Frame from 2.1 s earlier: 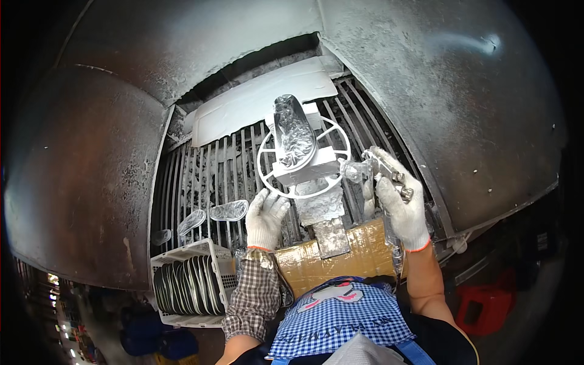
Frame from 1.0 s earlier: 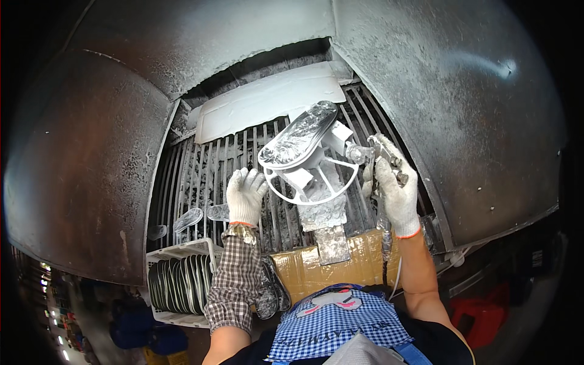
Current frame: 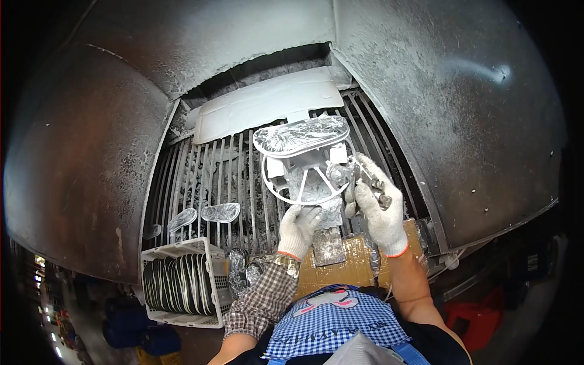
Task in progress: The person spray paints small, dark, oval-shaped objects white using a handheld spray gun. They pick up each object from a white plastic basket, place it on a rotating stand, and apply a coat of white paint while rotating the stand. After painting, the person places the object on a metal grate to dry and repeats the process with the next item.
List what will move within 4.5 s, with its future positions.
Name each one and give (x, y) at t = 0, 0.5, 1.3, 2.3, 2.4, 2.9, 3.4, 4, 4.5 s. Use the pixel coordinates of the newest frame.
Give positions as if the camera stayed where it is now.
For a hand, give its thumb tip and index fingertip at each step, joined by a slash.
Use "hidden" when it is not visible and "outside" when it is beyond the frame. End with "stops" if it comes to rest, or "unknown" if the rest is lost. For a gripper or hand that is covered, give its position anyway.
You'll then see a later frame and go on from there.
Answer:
metal spray gun: (359, 179) (390, 171) (401, 193) (370, 191) (365, 182) (385, 170) (357, 190) (386, 229) (388, 250)
left hand: (297, 206)/(304, 201) (286, 202)/(296, 196) (264, 203)/(274, 197) (254, 202)/(270, 195) (248, 199)/(265, 192) (235, 183)/(250, 178) (235, 179)/(248, 174) (307, 156)/(309, 151) (307, 139)/(313, 137)
right hand: (358, 184)/(357, 159) (388, 175)/(389, 153) (402, 200)/(399, 174) (366, 200)/(363, 173) (361, 193)/(359, 167) (380, 179)/(385, 152) (357, 202)/(355, 169) (378, 238)/(387, 213) (379, 262)/(385, 240)

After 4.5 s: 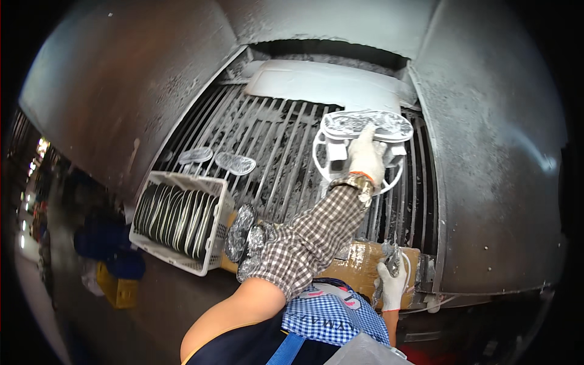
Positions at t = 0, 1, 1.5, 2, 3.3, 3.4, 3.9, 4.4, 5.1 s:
metal spray gun: (391, 259) (381, 249) (379, 249) (377, 250) (401, 337) (401, 345) (409, 334) (414, 294) (385, 268)
film-covered oval shoe sole: (367, 125) (286, 189) (279, 166) stops
film-covered oval shoe sole: (240, 233) (240, 233) (240, 233) (240, 222) (261, 226) (262, 226) (258, 226) (250, 225) (334, 219)
left hand: (371, 124)/(375, 125) (287, 186)/(291, 184) (282, 181)/(285, 183) (246, 229)/(244, 224) (254, 233)/(263, 209) (253, 233)/(264, 208) (255, 235)/(264, 210) (258, 234)/(260, 220) (304, 213)/(315, 211)
right hand: (380, 266)/(392, 249) (372, 255)/(379, 240) (372, 255)/(376, 246) (371, 258)/(376, 243) (390, 336)/(406, 331) (391, 343)/(407, 339) (393, 335)/(413, 327) (400, 300)/(420, 284) (374, 273)/(400, 253)

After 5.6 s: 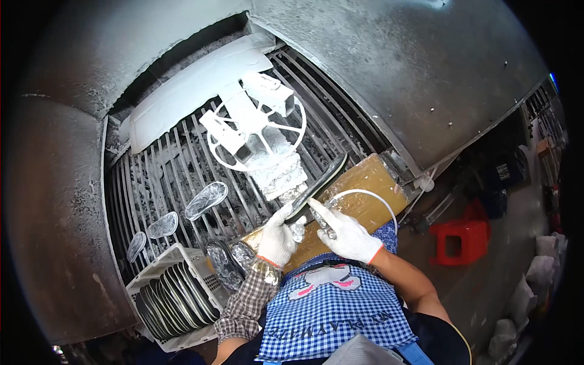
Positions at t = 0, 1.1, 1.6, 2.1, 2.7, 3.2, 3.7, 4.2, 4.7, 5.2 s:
metal spray gun: (319, 220) (368, 195) (368, 196) (367, 197) (341, 168) (297, 147) (317, 128) (318, 131) (342, 115) (339, 116)
film-covered oval shoe sole: (313, 189) (230, 93) (239, 94) stops
left hand: (286, 205)/(294, 201) (198, 114)/(197, 101) (209, 109)/(207, 99) (210, 119)/(201, 115) (199, 154)/(188, 151) (259, 174)/(260, 158) (261, 172)/(263, 160) (259, 173)/(263, 160) (251, 175)/(256, 164) (241, 177)/(248, 166)
right hand: (323, 233)/(313, 197) (362, 203)/(366, 180) (362, 205)/(366, 184) (361, 205)/(366, 182) (340, 182)/(332, 151) (297, 164)/(286, 130) (314, 137)/(309, 113) (316, 144)/(312, 115) (336, 122)/(337, 96) (333, 125)/(333, 99)

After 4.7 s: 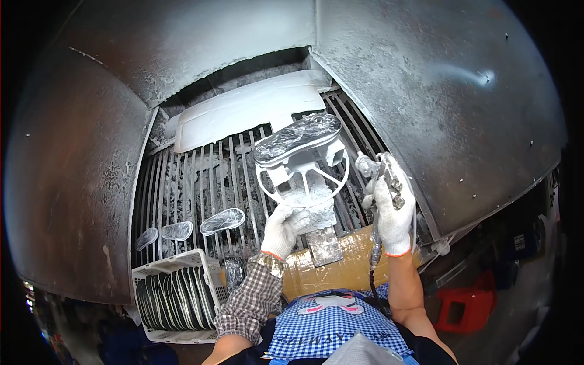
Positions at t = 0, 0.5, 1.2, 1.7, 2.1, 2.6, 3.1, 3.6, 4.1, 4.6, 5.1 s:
metal spray gun: (383, 176) (380, 177) (401, 181) (397, 193) (395, 194) (377, 192) (369, 179) (372, 172) (397, 170) (354, 187) (383, 181)
left hand: (288, 208)/(295, 199) (278, 207)/(286, 199) (257, 200)/(264, 193) (284, 207)/(293, 198) (266, 206)/(275, 197) (248, 195)/(254, 189) (229, 179)/(241, 174) (225, 160)/(237, 157) (248, 188)/(254, 191) (287, 205)/(299, 199) (279, 204)/(291, 201)
right hand: (377, 182)/(382, 158) (374, 184)/(379, 160) (398, 186)/(402, 163) (399, 198)/(398, 175) (394, 203)/(391, 177) (376, 201)/(373, 175) (365, 190)/(364, 167) (369, 176)/(368, 156) (395, 172)/(397, 153) (351, 197)/(355, 170) (382, 186)/(383, 165)

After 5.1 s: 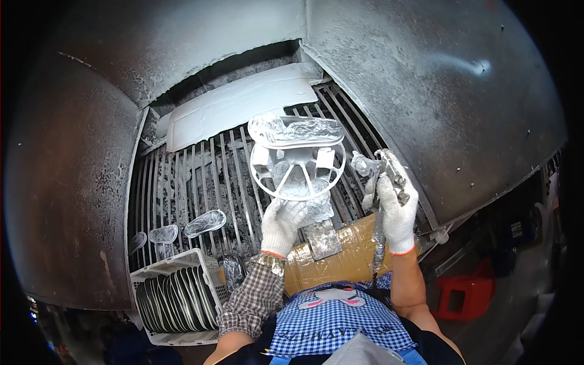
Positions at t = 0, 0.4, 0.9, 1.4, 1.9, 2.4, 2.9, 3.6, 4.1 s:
metal spray gun: (381, 172) (389, 184) (391, 191) (387, 197) (363, 192) (375, 172) (348, 182) (376, 222) (372, 241)
left hand: (275, 199)/(287, 195) (260, 199)/(276, 192) (249, 199)/(260, 195) (272, 200)/(287, 194) (250, 198)/(264, 190) (227, 181)/(240, 176) (225, 172)/(236, 168) (261, 202)/(260, 193) (282, 139)/(288, 141)
right hand: (381, 177)/(381, 155) (388, 191)/(388, 168) (393, 200)/(392, 175) (390, 205)/(385, 177) (363, 202)/(358, 174) (371, 178)/(374, 154) (345, 197)/(345, 167) (369, 226)/(373, 211) (365, 248)/(373, 231)

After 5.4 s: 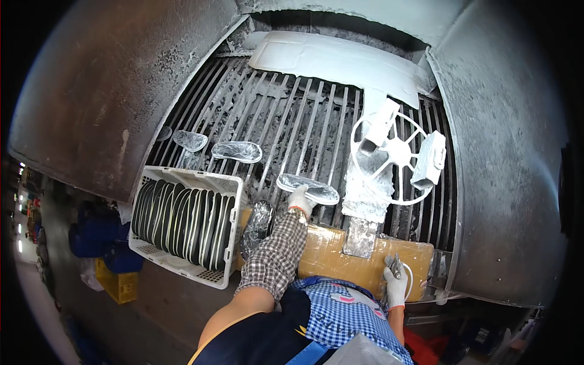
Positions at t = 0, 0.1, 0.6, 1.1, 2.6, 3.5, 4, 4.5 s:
metal spray gun: (394, 266) (394, 265) (394, 267) (394, 268) (389, 254) (404, 259) (404, 269) (405, 269)
film-covered oval shoe sole: (308, 189) (307, 186) (306, 152) stops
film-covered oval shoe sole: (256, 228) (256, 228) (259, 231) (262, 234) (400, 236) (397, 230) (432, 147) (421, 130)
left hand: (305, 184)/(309, 182) (304, 181)/(308, 178) (303, 166)/(304, 166) (279, 230)/(280, 213) (355, 236)/(378, 230) (352, 226)/(359, 204) (385, 110)/(381, 90) (388, 100)/(385, 91)
right hand: (387, 271)/(391, 258) (387, 270)/(392, 258) (387, 272)/(391, 261) (386, 272)/(391, 261) (382, 260)/(398, 237) (397, 262)/(410, 246) (395, 272)/(410, 256) (395, 272)/(409, 257)

